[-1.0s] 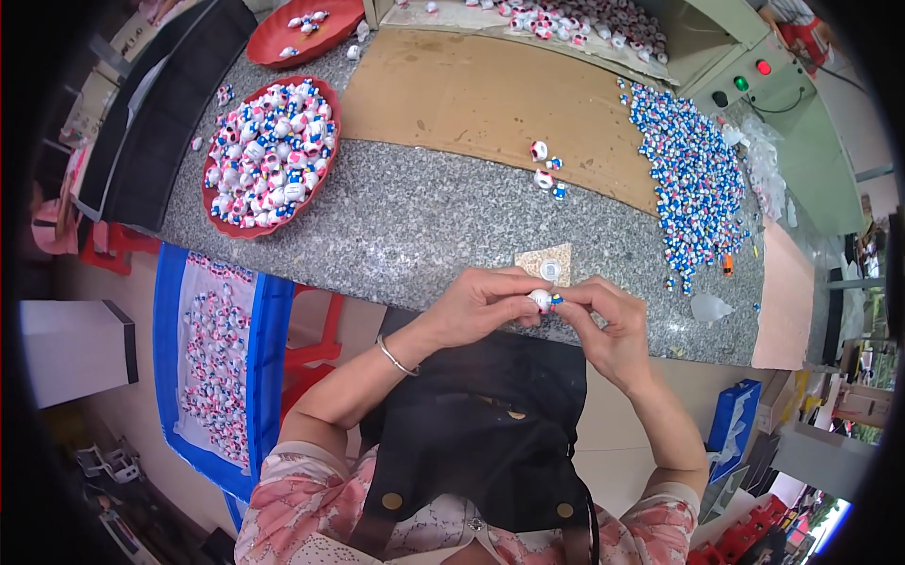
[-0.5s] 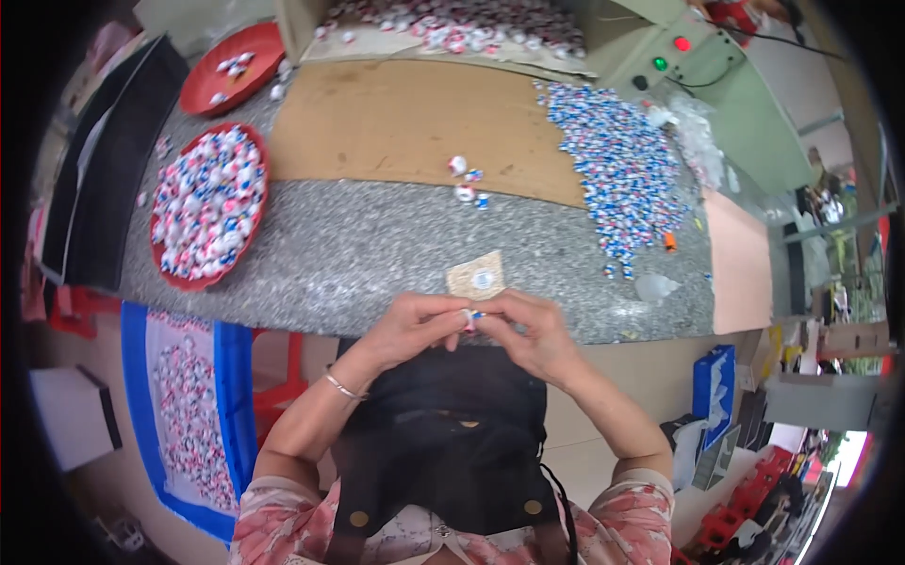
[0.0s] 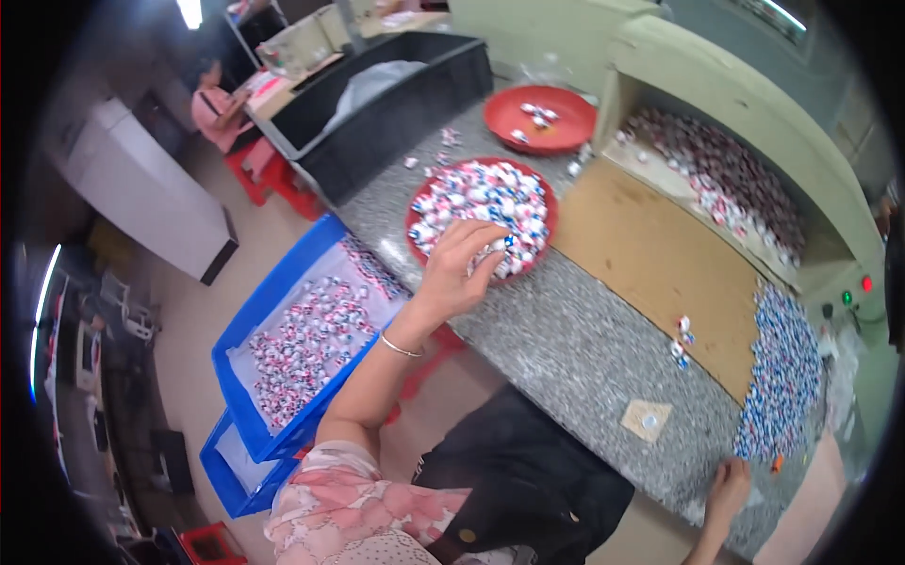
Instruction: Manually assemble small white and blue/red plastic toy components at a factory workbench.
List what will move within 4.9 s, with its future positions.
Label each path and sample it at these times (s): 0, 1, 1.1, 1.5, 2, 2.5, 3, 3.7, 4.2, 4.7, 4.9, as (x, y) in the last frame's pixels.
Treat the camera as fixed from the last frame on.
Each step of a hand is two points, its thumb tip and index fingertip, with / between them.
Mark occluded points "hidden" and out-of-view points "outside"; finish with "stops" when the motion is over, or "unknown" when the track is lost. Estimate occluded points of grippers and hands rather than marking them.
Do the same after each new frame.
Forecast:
white and pink toy head: (684, 323) (684, 323) (686, 323) (603, 370) (620, 396) (631, 409) (640, 431) (561, 292) hidden hidden hidden
small blue toy body: hidden (692, 448) (696, 456) (704, 450) (681, 435) (652, 416) (637, 439) (551, 281) hidden hidden hidden
left hand: (499, 257)/(505, 235) (672, 325)/(676, 316) (676, 329)/(678, 319) (600, 383)/(618, 366) (608, 413)/(627, 391) (618, 425)/(632, 406) (626, 433)/(643, 432) (533, 292)/(550, 273) (500, 212)/(506, 191) (587, 263)/(598, 242) (667, 344)/(674, 331)
right hand: (725, 471)/(727, 464) (695, 452)/(697, 442) (699, 457)/(701, 446) (702, 453)/(707, 442) (654, 422)/(654, 416) (653, 423)/(655, 416) (641, 441)/(643, 432) (733, 442)/(736, 431) (723, 454)/(728, 438) (709, 447)/(715, 440) (686, 446)/(691, 442)

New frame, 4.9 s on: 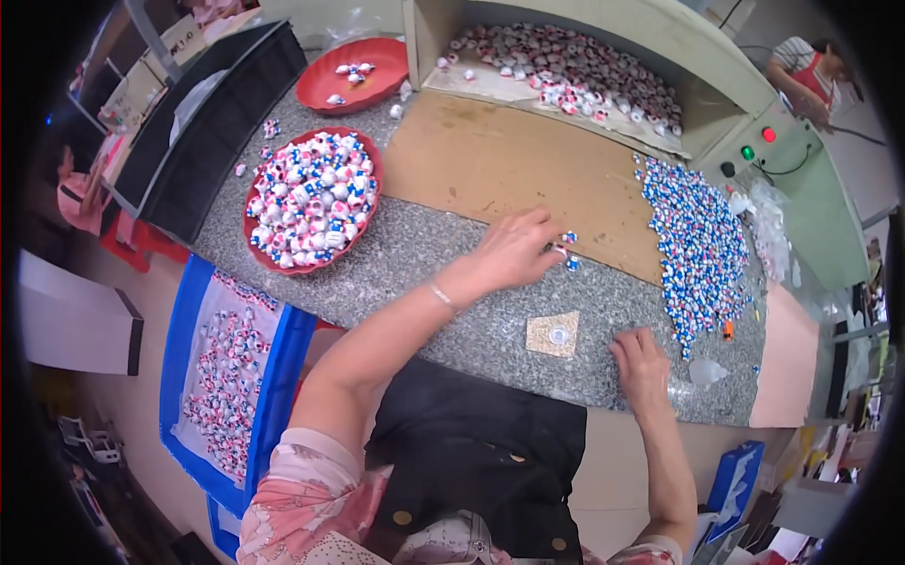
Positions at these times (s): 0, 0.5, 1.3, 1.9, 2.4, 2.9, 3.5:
white and pink toy head: (559, 251) (528, 302) (516, 327) (513, 329) (527, 336) stops
left hand: (552, 253)/(555, 238) (527, 313)/(541, 293) (511, 340)/(519, 321) (510, 345)/(518, 316) (526, 350)/(532, 328) (529, 352)/(536, 328) (523, 352)/(528, 329)
right hand: (619, 348)/(623, 343) (620, 352)/(619, 343) (616, 358)/(614, 350) (571, 337)/(566, 332) (573, 336)/(572, 328) (575, 339)/(572, 331) (568, 334)/(567, 329)

